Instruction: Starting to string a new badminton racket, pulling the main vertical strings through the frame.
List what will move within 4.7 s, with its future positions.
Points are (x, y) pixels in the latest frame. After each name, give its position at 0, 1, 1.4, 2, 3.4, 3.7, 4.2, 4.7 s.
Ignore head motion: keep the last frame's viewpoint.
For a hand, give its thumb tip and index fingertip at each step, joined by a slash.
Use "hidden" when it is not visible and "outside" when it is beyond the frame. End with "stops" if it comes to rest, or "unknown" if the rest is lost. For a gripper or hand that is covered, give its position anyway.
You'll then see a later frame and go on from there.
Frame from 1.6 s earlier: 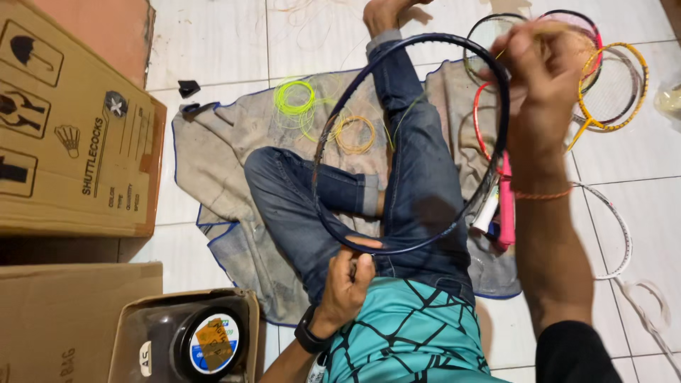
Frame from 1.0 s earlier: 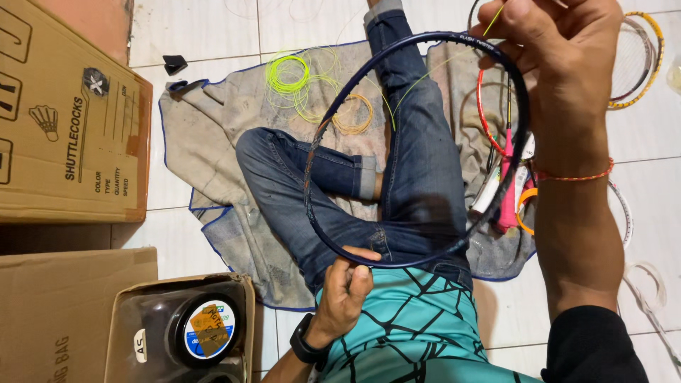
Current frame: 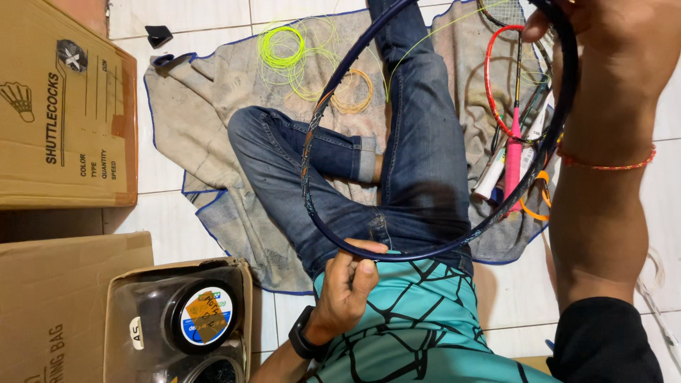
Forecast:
navy blue badminton racket: (370, 255) (359, 254) (346, 254) (355, 251) (364, 259) (362, 261) stops
neon yellow-green racket string: (436, 34) (423, 46) (475, 8) (475, 8) (475, 8) (475, 8) (475, 8) (496, 25)
left hand: (370, 262)/(383, 250) (354, 260)/(368, 246) (317, 224)/(314, 191) (407, 63)/(405, 37) (437, 72)/(408, 68) (445, 72)/(406, 70) (457, 79)/(413, 73) (437, 94)/(416, 74)
right hand: outside (517, 22)/outside (467, 75)/(469, 56) (482, 79)/(483, 61) (482, 86)/(488, 83) (481, 84)/(487, 90) (479, 87)/(491, 97) (461, 93)/(458, 64)

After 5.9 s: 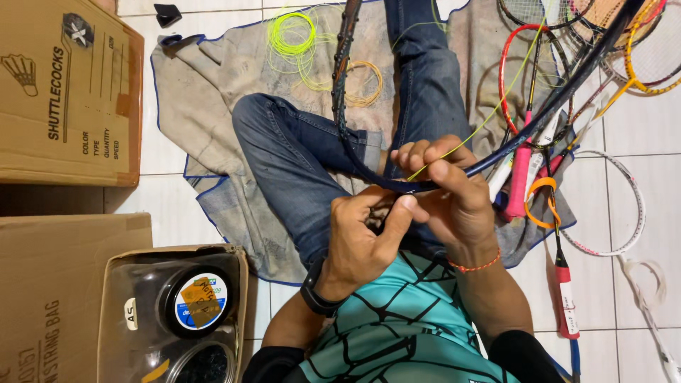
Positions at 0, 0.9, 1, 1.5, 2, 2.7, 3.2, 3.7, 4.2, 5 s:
right hand: (437, 165)/(430, 159) (431, 172)/(429, 164) (430, 172)/(430, 165) (430, 170)/(427, 163) (428, 171)/(427, 163) (424, 173)/(424, 165) (425, 171)/(425, 163) (426, 174)/(425, 165) (427, 172)/(427, 165) (425, 178)/(425, 169)

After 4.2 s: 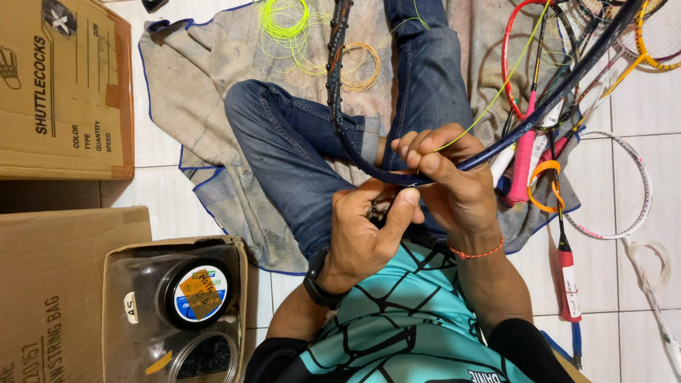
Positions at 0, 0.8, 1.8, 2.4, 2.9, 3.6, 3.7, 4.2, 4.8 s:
navy blue badminton racket: (402, 180) (402, 180) (380, 163) (400, 152) (401, 153) (395, 156) stops
neon yellow-green racket string: (482, 112) (481, 111) (397, 128) (420, 117) (420, 119) (420, 115) (418, 113) (417, 115) (423, 117)
left hand: (413, 187)/(416, 207) (413, 189)/(417, 210) (399, 215)/(389, 206) (399, 155)/(423, 150) (401, 156)/(424, 159) (402, 165)/(416, 144) (402, 165)/(416, 145) (403, 166)/(414, 148) (401, 167)/(404, 149)
right hand: (426, 158)/(426, 150) (424, 164)/(424, 154) (402, 209)/(394, 208) (408, 196)/(393, 197) (409, 197)/(395, 199) (403, 185)/(402, 174) (401, 184)/(400, 175) (408, 184)/(402, 178) (413, 179)/(410, 162)

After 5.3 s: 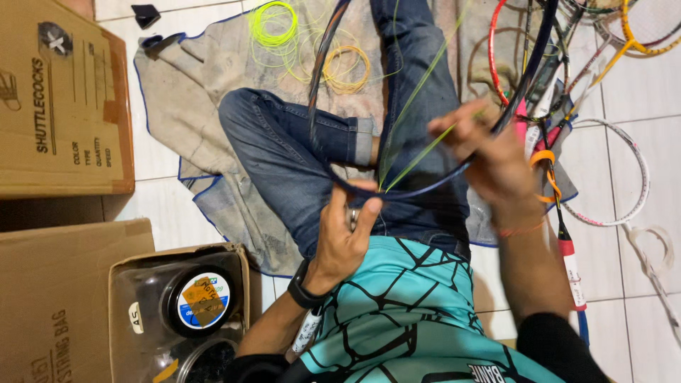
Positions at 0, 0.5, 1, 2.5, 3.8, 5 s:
navy blue badminton racket: (367, 194) (358, 241) (357, 239) (360, 242) (342, 236) (351, 243)
neon yellow-green racket string: (417, 157) (448, 149) (443, 148) (447, 154) hidden (427, 124)
left hand: (376, 201)/(374, 185) (361, 247)/(374, 239) (362, 246)/(374, 238) (365, 248)/(378, 240) (348, 243)/(360, 232) (355, 251)/(367, 239)
right hand: (457, 122)/(455, 124) (485, 82)/(478, 82) (483, 76)/(486, 81) (496, 81)/(490, 82) unknown

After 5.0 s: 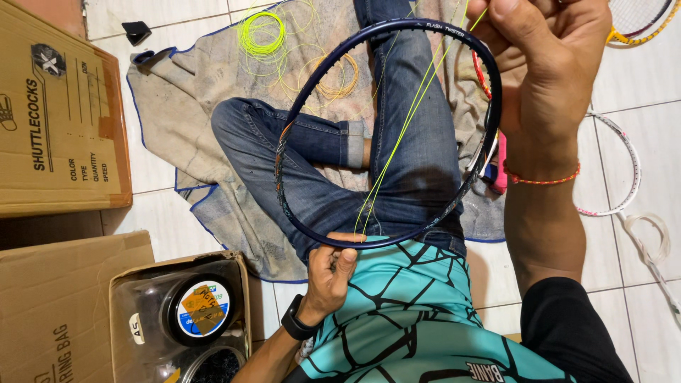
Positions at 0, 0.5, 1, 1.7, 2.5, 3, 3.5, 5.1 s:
navy blue badminton racket: (346, 244) (348, 242) (363, 180) (365, 182) (367, 183) (366, 186) (291, 160) (155, 175)
neon yellow-green racket string: (410, 122) (411, 125) (397, 104) (399, 126) (401, 131) (393, 134) (368, 173) (379, 138)
left hand: (350, 251)/(363, 239) (352, 248)/(364, 238) (374, 187)/(388, 171) (382, 189)/(382, 185) (383, 190)/(384, 176) (384, 225)/(381, 229) (304, 174)/(322, 173) (184, 166)/(193, 166)
right hand: outside (475, 31)/(478, 27) (468, 21)/(457, 27) (397, 150)/(396, 145) (398, 148)/(399, 146) (393, 195)/(383, 198) (406, 187)/(409, 159) (514, 113)/(529, 137)

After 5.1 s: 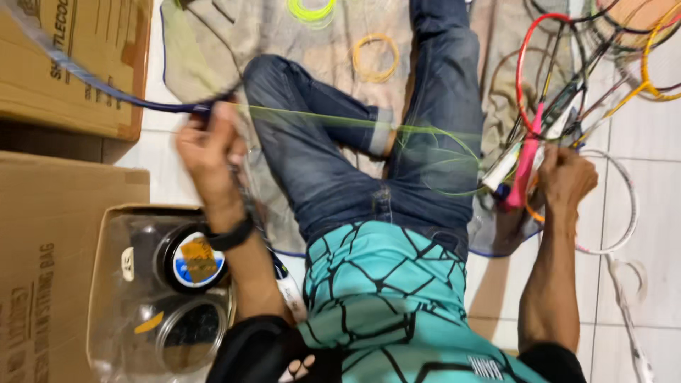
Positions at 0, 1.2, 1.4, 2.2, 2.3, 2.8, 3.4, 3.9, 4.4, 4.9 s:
navy blue badminton racket: (208, 107) (308, 93) (356, 103) (383, 127) (382, 128) (384, 133) (388, 162) (373, 227) stops
neon yellow-green racket string: (410, 133) (432, 158) (451, 153) (415, 103) (414, 104) (417, 106) (426, 108) (470, 135) (472, 138) (475, 139)
left hand: (239, 106)/(245, 110) (322, 97)/(334, 94) (367, 113)/(363, 131) (404, 141)/(395, 175) (407, 142)/(396, 175) (406, 145)/(398, 178) (397, 169)/(412, 133) (385, 232)/(398, 228) stops
right hand: (549, 138)/(557, 164) (483, 152)/(483, 164) (518, 146)/(494, 161) (414, 163)/(405, 165) (413, 164)/(406, 166) (415, 164)/(408, 165) (427, 150)/(418, 147) (547, 65)/(542, 68) (546, 72)/(553, 68) (548, 77)/(547, 76)

